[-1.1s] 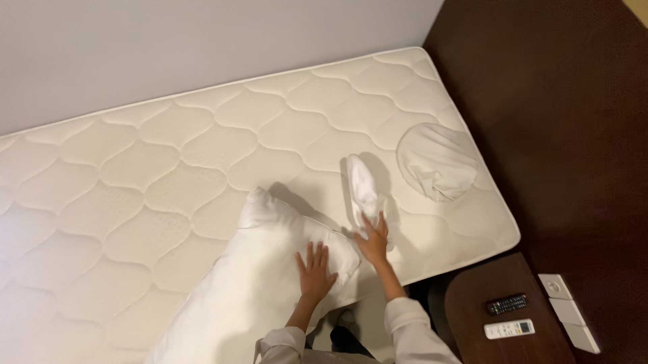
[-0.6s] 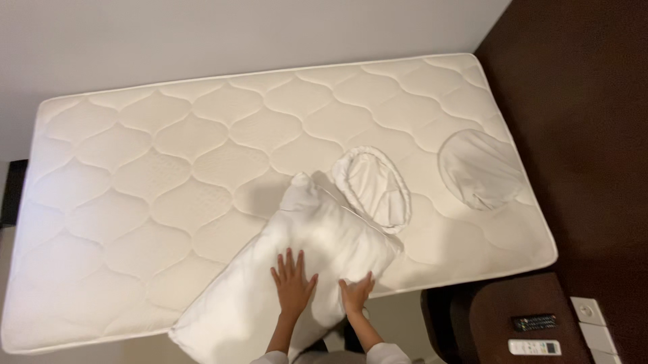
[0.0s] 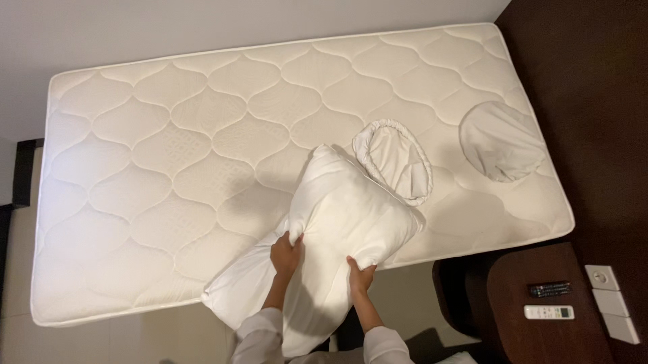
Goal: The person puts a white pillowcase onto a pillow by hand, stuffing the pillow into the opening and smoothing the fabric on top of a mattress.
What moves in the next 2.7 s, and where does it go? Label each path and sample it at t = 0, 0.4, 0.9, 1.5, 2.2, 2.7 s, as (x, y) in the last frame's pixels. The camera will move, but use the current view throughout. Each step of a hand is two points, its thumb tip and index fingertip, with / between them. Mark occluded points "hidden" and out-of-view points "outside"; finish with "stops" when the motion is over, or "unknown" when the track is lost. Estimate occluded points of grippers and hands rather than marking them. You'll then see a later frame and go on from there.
white pillow: (319, 248) (316, 201) (309, 213) (306, 216) (231, 245) (235, 255)
left hand: (303, 237)/(292, 241) (291, 193)/(278, 193) (302, 237)/(292, 226) (304, 193)/(291, 186) (238, 273)/(253, 282) (226, 261)/(258, 279)
right hand: (349, 259)/(376, 268) (350, 219)/(363, 226) (330, 248)/(345, 253) (312, 229)/(329, 242) (237, 218)/(225, 209) (241, 248)/(238, 219)

